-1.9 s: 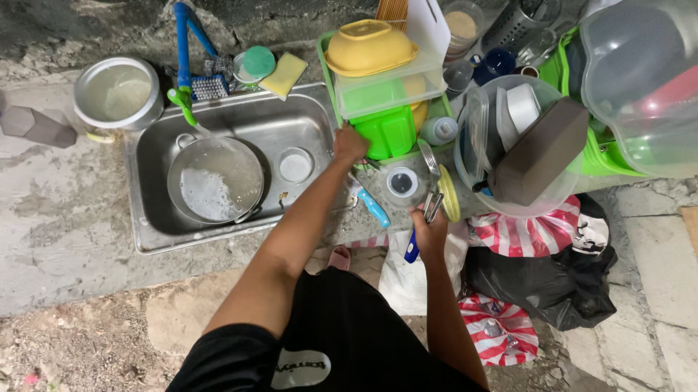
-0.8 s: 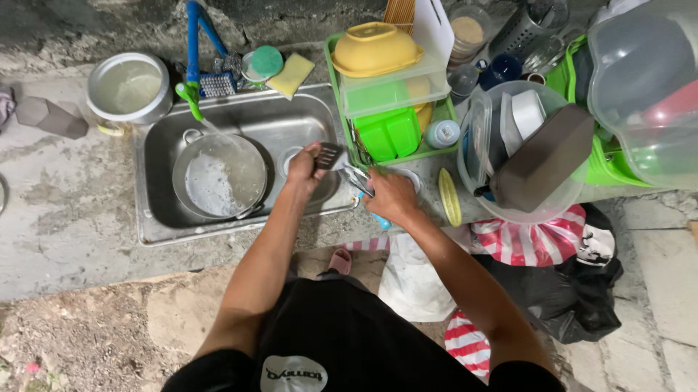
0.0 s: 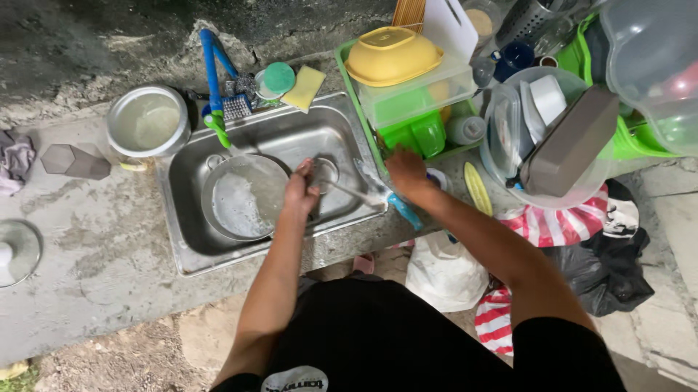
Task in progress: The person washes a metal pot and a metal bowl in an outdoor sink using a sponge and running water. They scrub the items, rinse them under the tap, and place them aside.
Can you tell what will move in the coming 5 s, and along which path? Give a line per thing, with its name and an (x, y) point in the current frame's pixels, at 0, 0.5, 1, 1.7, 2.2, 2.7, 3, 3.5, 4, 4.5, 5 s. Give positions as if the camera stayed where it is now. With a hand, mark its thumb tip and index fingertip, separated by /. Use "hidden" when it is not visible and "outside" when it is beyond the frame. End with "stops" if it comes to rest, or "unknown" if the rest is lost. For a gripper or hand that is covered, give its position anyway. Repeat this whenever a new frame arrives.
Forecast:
small clear plastic cup: (324, 172) (324, 172) (324, 172) (324, 172) (313, 163) (235, 158) (223, 169) (234, 166) (251, 155) (241, 168) (246, 153)
metal fork: (347, 189) (380, 158) (386, 137) hidden hidden hidden hidden hidden hidden hidden hidden
bunch of metal and blue-handled utensils: (384, 150) (393, 152) (405, 153) (401, 164) stops
left hand: (307, 162)/(309, 158) (333, 142)/(335, 133) (371, 114)/(369, 110) (287, 177)/(276, 170) (268, 201)/(271, 199) (217, 153)/(207, 147) (228, 169)/(196, 156) (238, 174)/(205, 157) (240, 181)/(225, 183) (236, 191)/(238, 195) (239, 166)/(233, 152)
right hand: (388, 164)/(396, 160) (414, 168)/(409, 160) (423, 161)/(423, 153) (408, 187)/(409, 183) (303, 165)/(308, 168) (245, 146)/(245, 151) (237, 144)/(237, 136) (253, 163)/(250, 167) (237, 161)/(248, 161) (245, 194)/(237, 190) (258, 179)/(260, 179)

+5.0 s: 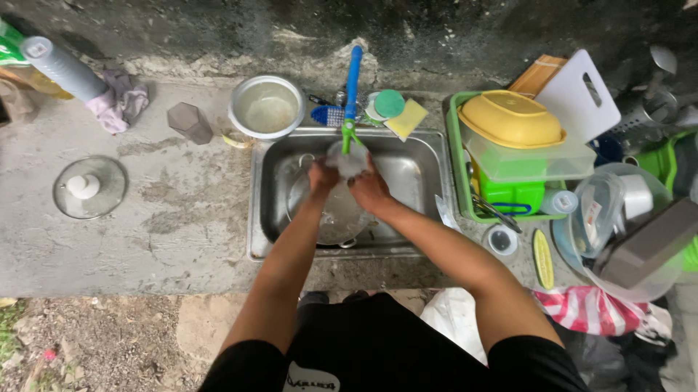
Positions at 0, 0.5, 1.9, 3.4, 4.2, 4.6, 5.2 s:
metal pot with two handles: (330, 204) (330, 204) (330, 204) (330, 204) (330, 204) (330, 204) (340, 191)
small clear plastic cup: (347, 159) (334, 152) (330, 159) (356, 179) (574, 189) (573, 170) (562, 187)
left hand: (336, 169)/(333, 154) (328, 161)/(314, 144) (309, 159)/(314, 165) (340, 171)/(345, 165) (359, 159)/(363, 157) (355, 177)/(361, 173) (310, 178)/(301, 164)
right hand: (359, 187)/(359, 188) (337, 179)/(333, 171) (342, 153)/(339, 159) (369, 159)/(357, 168) (559, 195)/(598, 182) (560, 164)/(604, 158) (395, 219)/(405, 229)

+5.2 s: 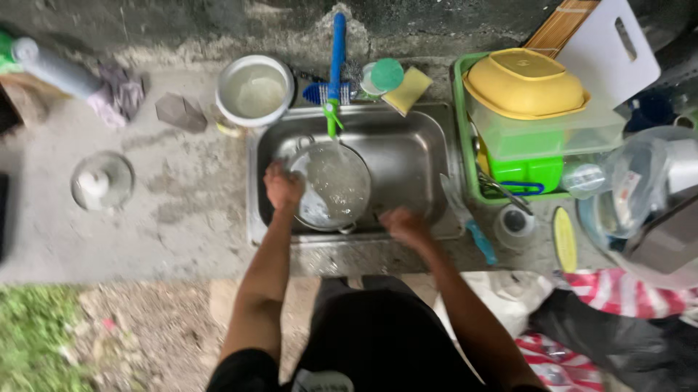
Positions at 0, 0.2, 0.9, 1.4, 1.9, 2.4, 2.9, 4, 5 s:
metal pot with two handles: (328, 186) (325, 200) (344, 179) (352, 177) (314, 168) (312, 168) (343, 176) (363, 175) (367, 156)
left hand: (292, 177)/(283, 162) (303, 163)/(291, 144) (328, 181)/(325, 185) (319, 147)/(332, 150) (259, 170)/(275, 160) (258, 178)/(268, 169) (288, 166)/(297, 170) (304, 150)/(316, 159) (314, 153)/(321, 150)
right hand: (380, 217)/(392, 226) (342, 236)/(355, 238) (317, 179)/(328, 188) (334, 227)/(335, 218) (352, 193)/(352, 188) (356, 165)/(349, 169) (397, 160)/(382, 162) (418, 169)/(415, 166) (408, 186)/(411, 160)

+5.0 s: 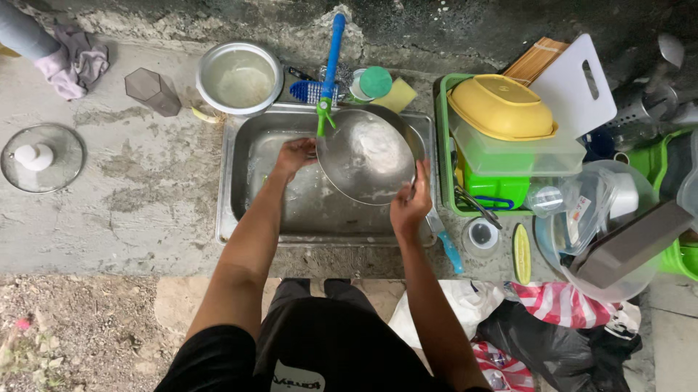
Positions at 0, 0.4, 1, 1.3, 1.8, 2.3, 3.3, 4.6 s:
metal pot with two handles: (365, 155) (361, 181) (319, 190) (297, 179) (301, 188) (307, 183) (325, 180) (378, 195)
left hand: (311, 144)/(318, 142) (320, 152)/(314, 155) (267, 160)/(259, 165) (247, 193)/(242, 210) (247, 222)/(224, 215) (265, 154)/(260, 142) (277, 175)/(272, 157) (294, 195)/(308, 198)
right hand: (412, 186)/(420, 162) (413, 200)/(409, 185) (380, 191)/(378, 177) (336, 209)/(334, 209) (343, 178)/(339, 169) (335, 154)/(337, 143) (370, 177)/(369, 161) (401, 174)/(403, 189)

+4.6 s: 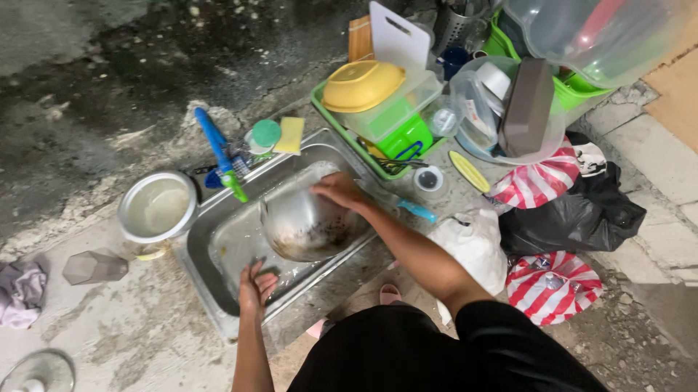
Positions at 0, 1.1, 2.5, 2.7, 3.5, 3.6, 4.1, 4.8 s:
metal pot with two handles: (310, 218) (560, 22) (532, 77) stops
left hand: (246, 266)/(263, 260) (356, 228)/(360, 226) (316, 251)/(320, 246) (296, 263)/(301, 257) (277, 299)/(279, 296) (276, 295)/(279, 291) (283, 277)/(285, 273) (275, 297)/(278, 292)
right hand: (311, 191)/(325, 199) (621, 41)/(600, 29) (538, 125)/(527, 126) (373, 211)/(372, 207) (288, 231)/(281, 221) (287, 233)/(281, 222) (283, 234)/(277, 228) (265, 247)/(250, 245)

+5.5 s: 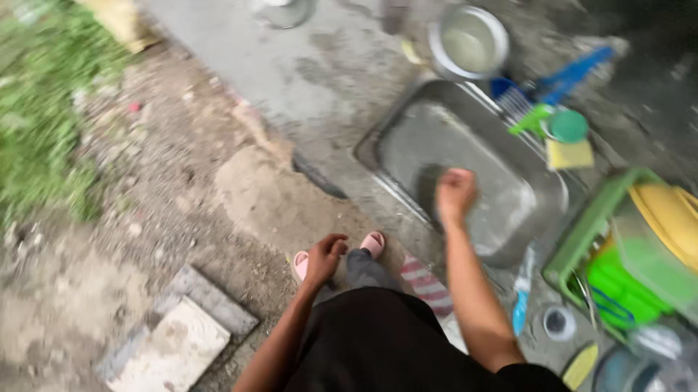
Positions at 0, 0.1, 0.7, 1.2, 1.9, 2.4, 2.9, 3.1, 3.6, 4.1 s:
left hand: (340, 244)/(344, 240) (342, 248)/(347, 243) (267, 274)/(273, 266) (376, 225)/(382, 224) (400, 207)/(405, 207) (384, 196)/(388, 198) (385, 191)/(390, 193) (392, 199)/(396, 201) (406, 176)/(414, 182) (408, 183)/(410, 191)
right hand: (449, 174)/(449, 173) (366, 179)/(369, 161) (343, 212)/(344, 206) (443, 216)/(448, 211) (445, 202)/(451, 194) (447, 199)/(449, 197) (442, 204)/(451, 197) (441, 205)/(446, 199) (418, 190)/(417, 182) (436, 201)/(445, 198)

